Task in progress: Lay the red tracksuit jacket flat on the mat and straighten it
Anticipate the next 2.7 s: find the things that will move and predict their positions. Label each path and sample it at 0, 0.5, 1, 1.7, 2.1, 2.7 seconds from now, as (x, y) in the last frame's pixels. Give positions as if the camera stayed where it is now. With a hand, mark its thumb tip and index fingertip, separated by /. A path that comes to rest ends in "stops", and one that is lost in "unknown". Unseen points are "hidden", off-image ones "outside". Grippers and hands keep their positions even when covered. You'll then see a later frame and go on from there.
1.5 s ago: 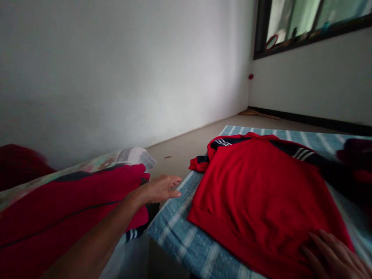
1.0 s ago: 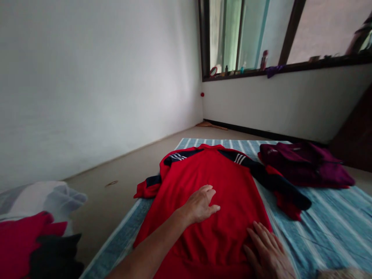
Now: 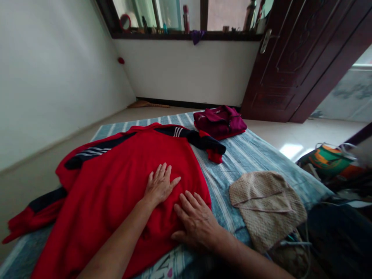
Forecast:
red tracksuit jacket with navy sleeves: (131, 190) (128, 190) (132, 192) (132, 194) (139, 188) (139, 188)
left hand: (177, 178)/(169, 167) (174, 183)/(160, 173) (175, 183)/(160, 173) (174, 183)/(160, 174) (172, 185)/(159, 177) (168, 152)/(165, 148)
right hand: (170, 241)/(173, 207) (169, 240)/(173, 207) (158, 267)/(162, 225) (160, 266)/(160, 226) (161, 244)/(158, 231) (184, 184)/(185, 176)

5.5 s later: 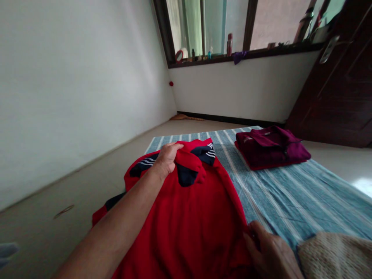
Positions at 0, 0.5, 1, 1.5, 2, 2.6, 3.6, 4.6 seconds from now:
red tracksuit jacket with navy sleeves: (177, 205) (169, 206) (171, 209) (172, 213) (172, 203) (177, 199) (182, 205) (187, 213)
left hand: (186, 146)/(183, 145) (155, 136)/(155, 138) (156, 151)/(153, 150) (196, 210)/(194, 199) (200, 198)/(192, 202) (207, 190)/(209, 190) (212, 215)/(212, 213) (239, 261)/(234, 239)
right hand: (249, 235)/(247, 240) (199, 253)/(196, 246) (205, 259)/(200, 256) (221, 194)/(224, 195) (214, 189)/(215, 192) (220, 194)/(220, 195) outside outside/(242, 272)

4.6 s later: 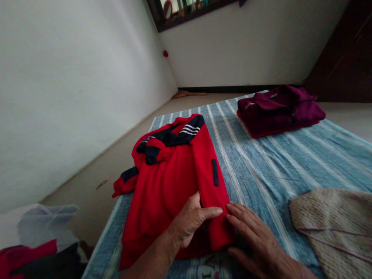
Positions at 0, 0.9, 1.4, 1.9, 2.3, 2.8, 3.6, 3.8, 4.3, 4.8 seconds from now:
red tracksuit jacket with navy sleeves: (173, 177) (165, 168) (165, 168) (169, 150) (172, 144) (180, 140) (179, 144) (178, 144) (180, 144) (177, 147)
left hand: (224, 211)/(223, 196) (202, 190)/(198, 178) (214, 183)/(211, 169) (178, 138)/(179, 135) (191, 114)/(187, 117) (198, 114)/(195, 115) (195, 116)/(197, 110) (194, 116)/(198, 109) (198, 121)/(203, 122) (183, 122)/(183, 124)
right hand: (234, 244)/(227, 218) (214, 232)/(206, 224) (196, 160)/(191, 157) (190, 133)/(189, 135) (189, 135)/(189, 136) (189, 134)/(189, 132) stops

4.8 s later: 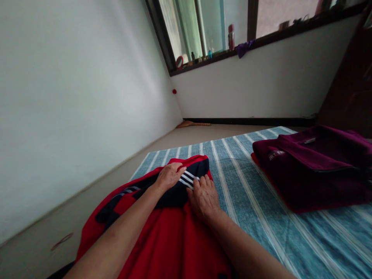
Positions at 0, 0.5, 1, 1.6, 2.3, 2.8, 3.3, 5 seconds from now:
red tracksuit jacket with navy sleeves: (166, 225) (163, 229) (164, 232) (167, 234) (164, 237) (165, 236) (166, 236) (166, 242)
left hand: (184, 168)/(185, 168) (165, 192)/(163, 184) (161, 194)/(159, 191) (146, 197)/(137, 206) (103, 246)/(113, 238) (28, 213)/(23, 208) (66, 205)/(63, 203) outside
right hand: (189, 188)/(194, 181) (187, 176)/(195, 165) (185, 178)/(195, 169) (186, 179)/(196, 169) (186, 180)/(196, 170) (186, 180)/(195, 170) (181, 190)/(195, 169) (198, 166)/(196, 167)

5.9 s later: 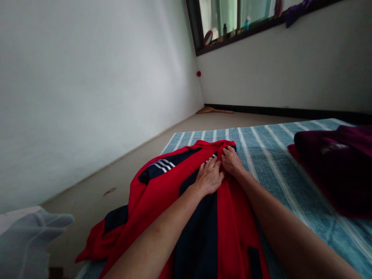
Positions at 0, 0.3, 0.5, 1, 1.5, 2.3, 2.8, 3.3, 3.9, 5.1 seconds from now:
red tracksuit jacket with navy sleeves: (189, 205) (188, 206) (189, 205) (190, 208) (184, 232) stops
left hand: (224, 171)/(221, 162) (224, 171)/(221, 159) (229, 172)/(222, 159) (228, 182)/(220, 168) (229, 206)/(212, 180) outside/(227, 235) outside/(221, 253) outside/(222, 249) outside/(224, 252) outside/(215, 249)

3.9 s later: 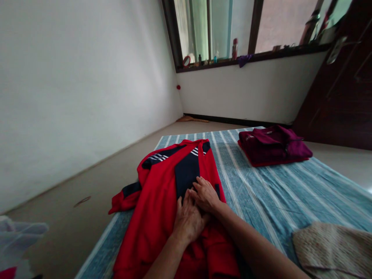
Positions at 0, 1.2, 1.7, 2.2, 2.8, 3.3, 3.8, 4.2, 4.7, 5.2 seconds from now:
left hand: (210, 210)/(203, 192) (209, 213)/(198, 194) (202, 220)/(199, 199) (208, 216)/(199, 196) (209, 211)/(201, 192) (202, 211)/(201, 194) (202, 211)/(200, 195) (204, 212)/(201, 194) (205, 221)/(196, 199) (203, 216)/(193, 196)
right hand: (189, 191)/(192, 188) (186, 164)/(190, 159) (186, 154)/(194, 149) (182, 157)/(189, 151) (184, 185)/(189, 178) (193, 202)/(194, 194) (194, 201)/(193, 196) (195, 201)/(193, 195) (196, 201)/(195, 195) (194, 199)/(197, 196)

